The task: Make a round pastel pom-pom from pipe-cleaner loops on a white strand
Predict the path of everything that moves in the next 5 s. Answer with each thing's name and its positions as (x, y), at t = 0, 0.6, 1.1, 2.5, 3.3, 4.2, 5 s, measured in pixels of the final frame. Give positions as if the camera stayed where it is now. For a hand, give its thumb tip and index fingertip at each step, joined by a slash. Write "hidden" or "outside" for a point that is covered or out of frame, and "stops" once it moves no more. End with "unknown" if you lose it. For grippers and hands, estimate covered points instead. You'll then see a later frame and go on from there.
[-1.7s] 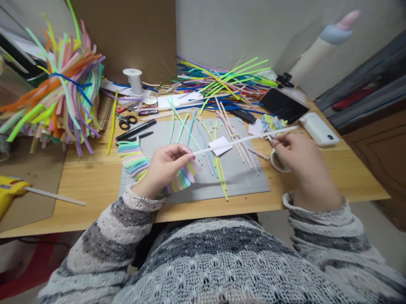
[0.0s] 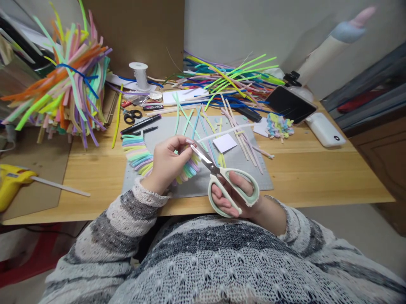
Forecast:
scissors with pale green handles: (219, 176) (217, 174) (212, 176) (256, 166) stops
left hand: (190, 148)/(193, 145) (192, 147)/(193, 144) (190, 147)/(191, 143) (202, 153)/(197, 149) (202, 153)/(197, 148) (202, 152)/(198, 147) (199, 153)/(199, 147)
right hand: (229, 171)/(218, 196) (226, 171)/(213, 194) (220, 171)/(211, 195) (213, 159)/(209, 154) (200, 152)/(200, 151) stops

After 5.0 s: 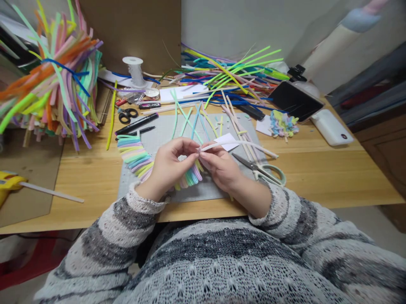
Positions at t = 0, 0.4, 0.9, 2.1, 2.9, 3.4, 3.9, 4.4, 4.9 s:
left hand: (199, 156)/(198, 149) (200, 155)/(198, 147) (199, 153)/(198, 153) (204, 164)/(204, 160) (203, 162)/(200, 164) (203, 166)/(201, 169) (204, 161)/(201, 163) (202, 166)/(200, 166) (202, 168)/(200, 168)
right hand: (200, 154)/(202, 151) (200, 152)/(202, 152) (202, 151)/(203, 148) (204, 160)/(213, 161) (202, 161)/(206, 162) (205, 166)/(208, 167) (205, 161)/(209, 165) (203, 165)/(207, 169) (203, 165)/(207, 169)

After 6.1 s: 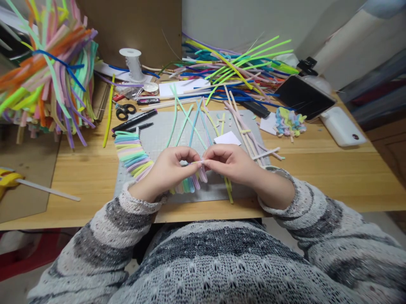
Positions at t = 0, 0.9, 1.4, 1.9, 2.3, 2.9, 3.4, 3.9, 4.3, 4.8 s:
left hand: (204, 164)/(200, 165) (203, 161)/(198, 162) (202, 161)/(198, 161) (200, 167)/(200, 166) (199, 168)/(199, 167) (198, 170)/(198, 170) (199, 170)/(196, 170) (205, 162)/(200, 159) (206, 163)/(201, 157) (204, 164)/(204, 163)

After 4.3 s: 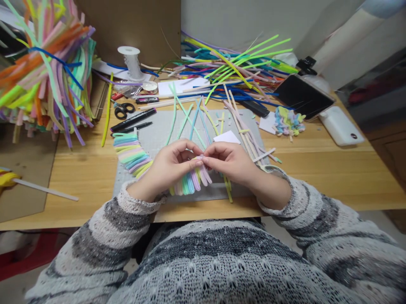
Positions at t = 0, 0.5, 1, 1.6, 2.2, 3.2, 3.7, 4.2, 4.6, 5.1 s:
left hand: (205, 162)/(201, 156) (204, 164)/(204, 163) (204, 160)/(199, 161) (207, 165)/(202, 164) (196, 164)/(195, 161) (199, 164)/(195, 165) (199, 171)/(197, 167) (194, 171)/(199, 167) (197, 173)/(200, 171) (198, 167)/(199, 170)

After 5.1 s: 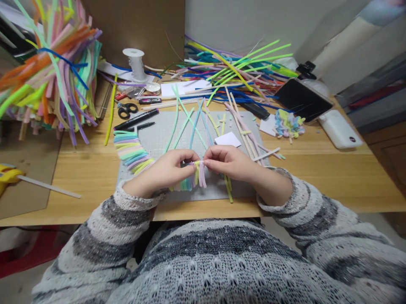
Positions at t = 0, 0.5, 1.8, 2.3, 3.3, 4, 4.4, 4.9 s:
white strand with pastel pipe-cleaner loops: (183, 184) (182, 186) (181, 189) (181, 189) (182, 187) (181, 190) stops
left hand: (200, 167)/(200, 170) (201, 166)/(198, 168) (202, 171)/(200, 171) (201, 171)/(198, 173) (206, 166)/(202, 170) (200, 172)/(199, 177) stops
right hand: (202, 163)/(208, 167) (202, 166)/(206, 169) (203, 169)/(206, 173) (203, 169)/(206, 175) (206, 165)/(208, 169) (255, 150)/(260, 153) (244, 146)/(252, 150) (249, 137)/(254, 138)

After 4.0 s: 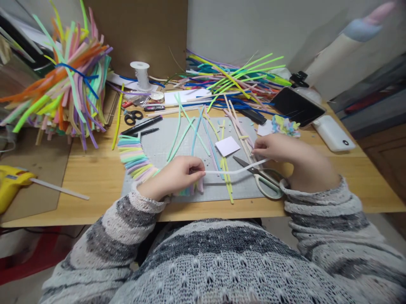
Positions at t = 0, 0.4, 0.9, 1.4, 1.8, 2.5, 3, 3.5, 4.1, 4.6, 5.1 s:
scissors with pale green handles: (261, 177) (261, 177) (261, 177) (261, 177) (261, 177) (261, 177) (261, 177) (261, 177) (258, 175) (318, 175) (297, 159)
pale lilac pipe cleaner: (249, 138) (249, 138) (250, 140) (252, 136) (287, 91) (256, 78) (232, 134) (239, 136) (236, 145) stops
left hand: (202, 174)/(201, 179) (203, 175)/(202, 180) (203, 175)/(202, 180) (204, 177)/(202, 181) (204, 178)/(203, 178) (197, 162)/(203, 166) (200, 165)/(204, 167) (201, 167)/(204, 168) (203, 173)/(203, 178) (202, 171)/(202, 175) (203, 173)/(204, 177)
right hand: (254, 153)/(259, 156) (243, 149)/(251, 153) (248, 141)/(252, 142) (251, 137)/(255, 138) (279, 113)/(282, 114) (241, 107)/(241, 108) (229, 140)/(233, 139) (237, 145)/(242, 145) (270, 183)/(271, 178) (320, 177)/(322, 170) (293, 159)/(297, 160)

